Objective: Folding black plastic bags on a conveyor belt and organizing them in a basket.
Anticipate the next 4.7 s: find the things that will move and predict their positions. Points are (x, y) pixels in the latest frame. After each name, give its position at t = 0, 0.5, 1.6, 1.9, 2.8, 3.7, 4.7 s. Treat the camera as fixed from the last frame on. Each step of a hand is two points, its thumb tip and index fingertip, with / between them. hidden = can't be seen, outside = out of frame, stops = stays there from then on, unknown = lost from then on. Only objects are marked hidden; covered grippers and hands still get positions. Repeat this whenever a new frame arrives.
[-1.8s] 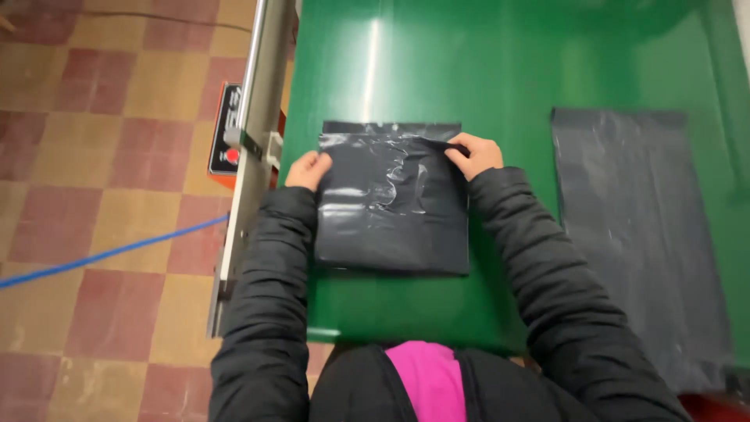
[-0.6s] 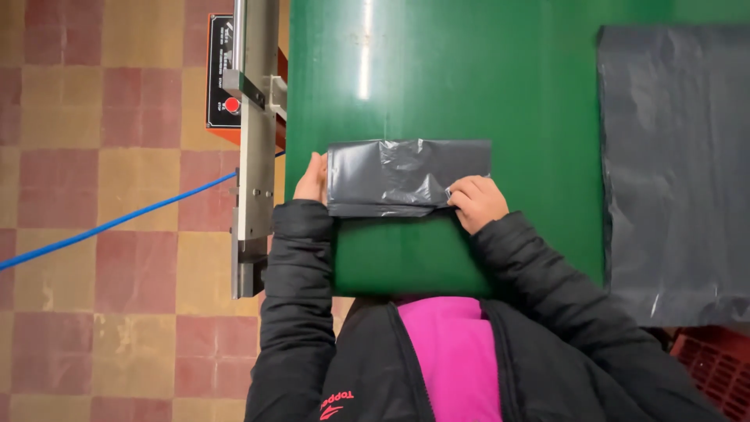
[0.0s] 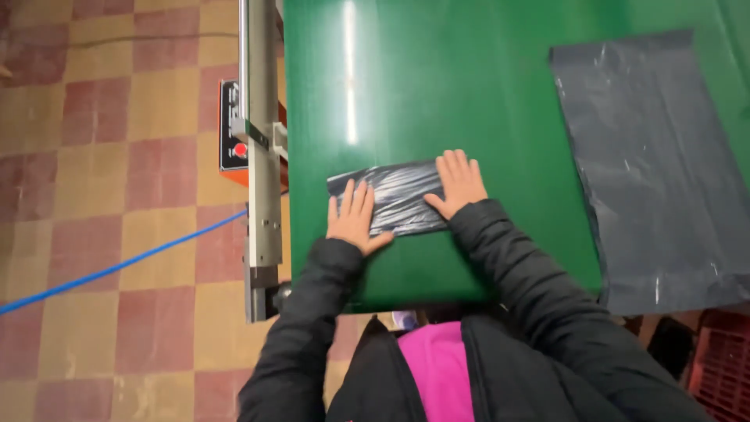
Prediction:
black plastic bag: (401, 199) (432, 220) (469, 247) stops
black plastic bag: (654, 173) (654, 173) (689, 198) (651, 196) (618, 174) (670, 207) (632, 216)
left hand: (389, 236)/(370, 194) (391, 209)/(401, 236) (691, 311)/(702, 304) (615, 161)/(608, 159) (590, 148)/(584, 152) (623, 222)/(618, 184) (620, 190)/(600, 188)
right hand: (424, 201)/(439, 161) (432, 266)/(424, 258) (714, 333)/(710, 320) outside (665, 121)/(663, 105) (633, 210)/(655, 176) (660, 225)/(638, 223)

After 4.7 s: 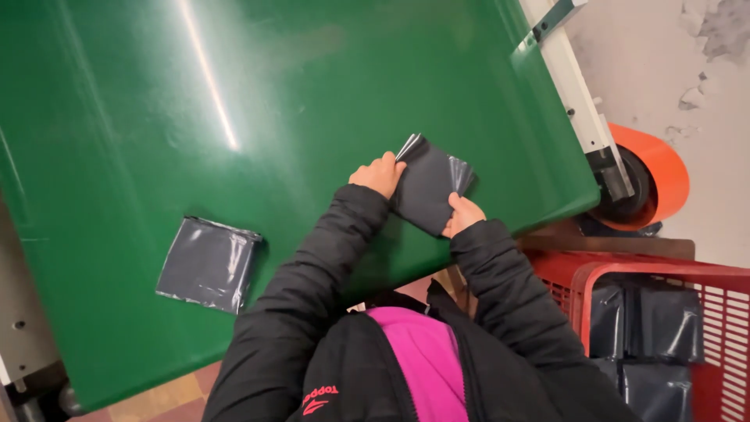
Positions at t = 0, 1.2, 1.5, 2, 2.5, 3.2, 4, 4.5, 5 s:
black plastic bag: (209, 265) (220, 220) (254, 247) (568, 371) (518, 344) hidden hidden hidden hidden
black plastic bag: (429, 185) (238, 221) (256, 252) (579, 371) (523, 343) hidden hidden hidden hidden
black plastic bag: hidden hidden hidden hidden hidden (129, 176) (114, 161) (135, 204) (169, 169)
left hand: (404, 163)/(388, 162) (218, 202)/(195, 192) (246, 236)/(240, 219) (372, 333)/(375, 325) (349, 347)/(348, 342) (179, 312)/(143, 288) (114, 292)/(101, 291) (106, 375)/(104, 353) (73, 128)/(79, 122)
right hand: (452, 191)/(439, 190) (237, 226)/(259, 195) (271, 252)/(288, 199) (576, 389)/(586, 393) (508, 375)/(504, 386) (241, 323)/(219, 280) (222, 287)/(208, 266) (262, 296)/(251, 291) (198, 100)/(202, 94)

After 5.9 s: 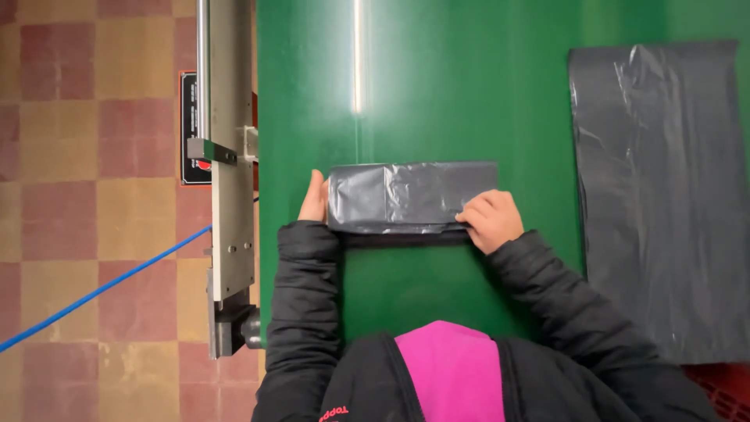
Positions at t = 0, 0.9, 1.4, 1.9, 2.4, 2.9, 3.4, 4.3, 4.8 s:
black plastic bag: (410, 199) (413, 227) (442, 216) (449, 235) stops
black plastic bag: (662, 199) (662, 199) (662, 199) (662, 199) (679, 204) (616, 169) (631, 174) (672, 204) (673, 230)
left hand: (315, 172)/(352, 171) (365, 275)/(359, 265) (407, 200)/(399, 204) (551, 328)/(589, 306) (681, 299)/(681, 292) (557, 109)/(541, 107) (644, 173)/(629, 148) (598, 248)/(601, 238) (660, 203)/(642, 209)
right hand: (468, 222)/(460, 217) (403, 283)/(394, 244) (456, 235)/(454, 228) (558, 317)/(554, 305) outside (722, 101)/(742, 80) (687, 114)/(689, 99) (675, 268)/(676, 244) (693, 267)/(682, 254)

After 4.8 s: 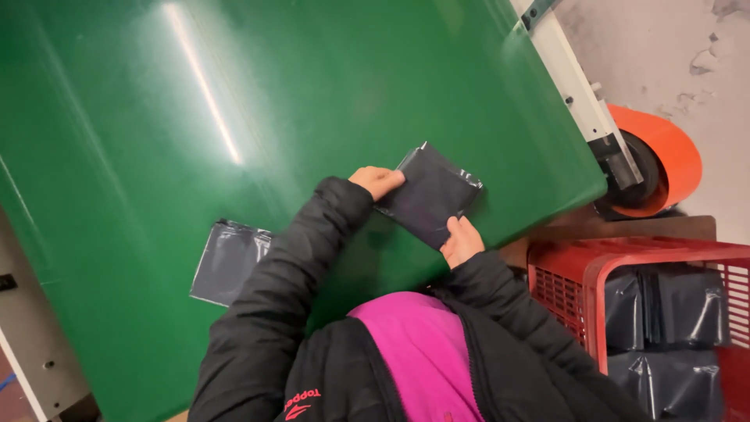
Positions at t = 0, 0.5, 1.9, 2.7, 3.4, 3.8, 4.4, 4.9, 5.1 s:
black plastic bag: (232, 264) (232, 264) (277, 282) (541, 334) hidden hidden hidden hidden hidden
black plastic bag: (430, 195) (445, 195) (280, 284) (559, 343) hidden hidden hidden hidden hidden
black plastic bag: hidden hidden (49, 243) (49, 243) (49, 243) (49, 243) (87, 267) (146, 210) (128, 204)
left hand: (401, 174)/(401, 184) (427, 171)/(410, 165) (272, 275)/(268, 258) (315, 357)/(315, 348) (289, 361)/(285, 345) (161, 355)/(116, 330) (33, 390)/(30, 378) (51, 179)/(44, 180) (15, 178)/(1, 175)
right hand: (450, 221)/(443, 213) (469, 216)/(468, 213) (287, 275)/(290, 249) (565, 358)/(580, 350) (521, 336)/(544, 338) (221, 362)/(192, 329) (234, 305)/(230, 299) (155, 129)/(155, 116) (158, 135)/(157, 115)

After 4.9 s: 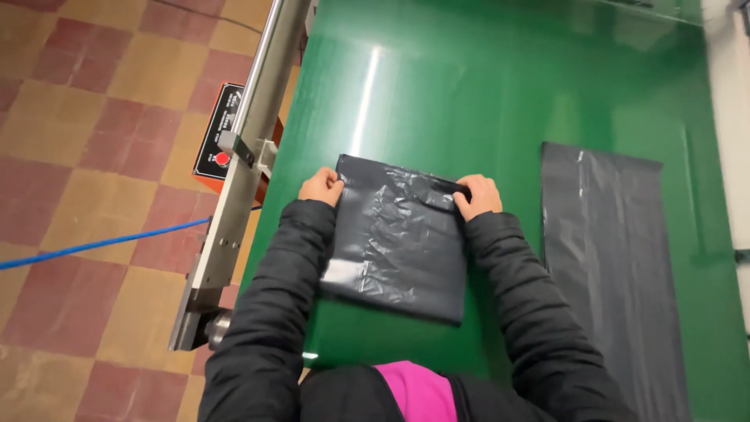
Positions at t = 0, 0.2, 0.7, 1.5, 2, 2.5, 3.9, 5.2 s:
black plastic bag: (396, 239) (397, 233) (393, 241) (417, 281) (423, 263) (412, 271) stops
black plastic bag: (609, 275) (609, 275) (609, 275) (609, 275) (609, 275) (609, 275) (607, 242) (632, 310)
left hand: (343, 180)/(336, 177) (343, 179)/(335, 172) (312, 189)/(348, 196) (387, 312)/(383, 308) (404, 236)/(385, 237) (532, 375)/(565, 358) (572, 210)/(555, 188) (604, 279)/(588, 291)
right hand: (456, 190)/(461, 181) (446, 191)/(453, 175) (444, 276)/(434, 266) (389, 331)/(378, 319) (441, 272)/(436, 271) (519, 395)/(512, 380) (618, 206)/(623, 194) (588, 343)/(584, 322)

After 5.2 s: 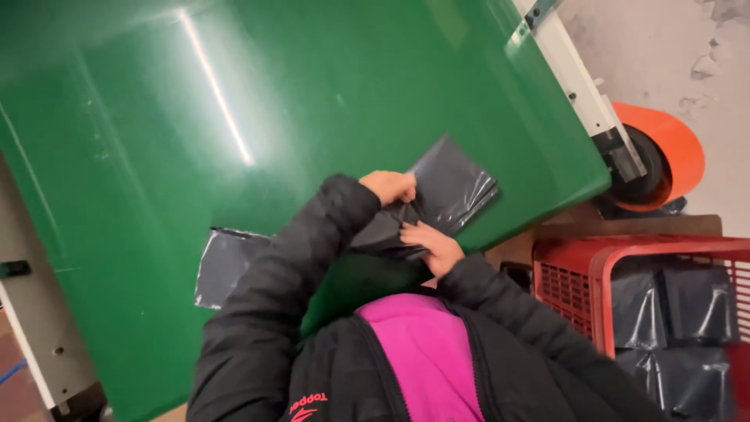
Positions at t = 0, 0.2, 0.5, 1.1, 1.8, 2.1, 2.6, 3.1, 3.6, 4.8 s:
black plastic bag: (227, 267) (227, 267) (227, 267) (255, 259) (248, 265) (334, 310) (527, 370) (578, 401) hidden hidden
black plastic bag: (431, 202) (446, 195) (461, 195) (249, 247) (252, 267) (338, 317) (536, 370) (582, 399) hidden hidden
black plastic bag: hidden hidden hidden hidden hidden hidden hidden (129, 202) (129, 202) (134, 314)
left hand: (411, 182)/(411, 199) (416, 170)/(409, 184) (434, 175)/(422, 167) (206, 246)/(191, 244) (233, 254)/(223, 242) (320, 308)/(329, 291) (426, 381)/(440, 372) (389, 368)/(393, 358) (247, 372)/(227, 349) (186, 368)/(183, 366)
right hand: (424, 249)/(406, 233) (463, 223)/(457, 215) (470, 218)/(463, 215) (279, 258)/(280, 232) (255, 270)/(269, 215) (354, 313)/(357, 278) (553, 397)/(563, 388) (592, 420)/outside (310, 368)/(289, 332) (290, 361)/(272, 331)

